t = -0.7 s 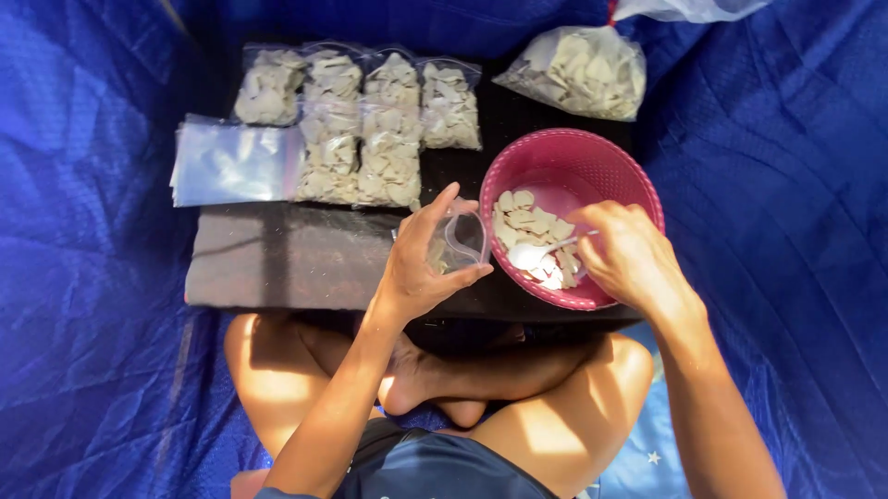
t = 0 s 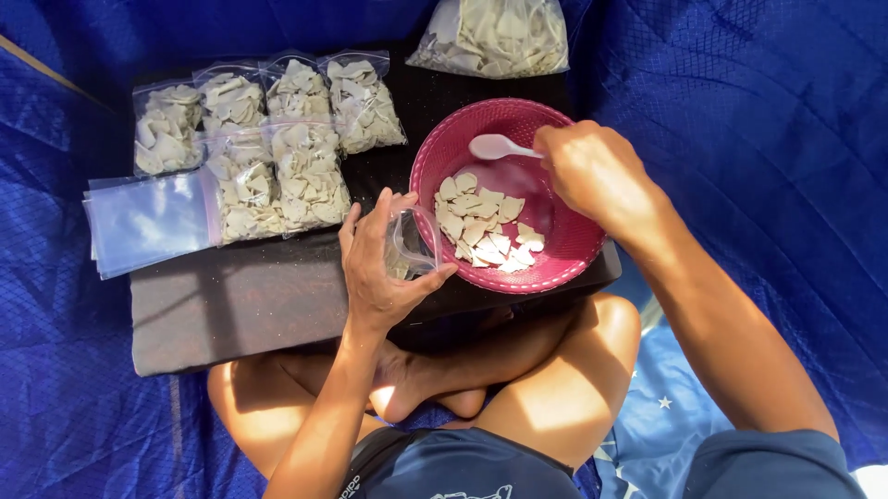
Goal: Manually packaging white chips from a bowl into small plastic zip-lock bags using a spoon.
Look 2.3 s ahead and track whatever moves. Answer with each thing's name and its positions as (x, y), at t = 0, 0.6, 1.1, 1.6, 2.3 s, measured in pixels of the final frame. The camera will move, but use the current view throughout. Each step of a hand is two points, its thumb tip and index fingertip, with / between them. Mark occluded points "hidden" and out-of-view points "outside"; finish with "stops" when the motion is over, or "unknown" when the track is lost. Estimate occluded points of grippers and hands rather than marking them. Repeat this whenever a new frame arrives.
white plastic spoon: (508, 148) (541, 234) (502, 218) (451, 216) hidden
small clear zip-lock bag, partly filled: (411, 245) (409, 244) (406, 247) (411, 248) (379, 241)
spoonful of white chips: hidden hidden (475, 220) (416, 223) hidden
left hand: (461, 267)/(388, 189) (460, 266)/(387, 190) (464, 270)/(382, 192) (463, 269)/(382, 192) (429, 255)/(338, 186)
right hand: (551, 163)/(553, 162) (570, 218)/(577, 227) (541, 213)/(539, 221) (503, 227)/(478, 202) (401, 270)/(391, 236)

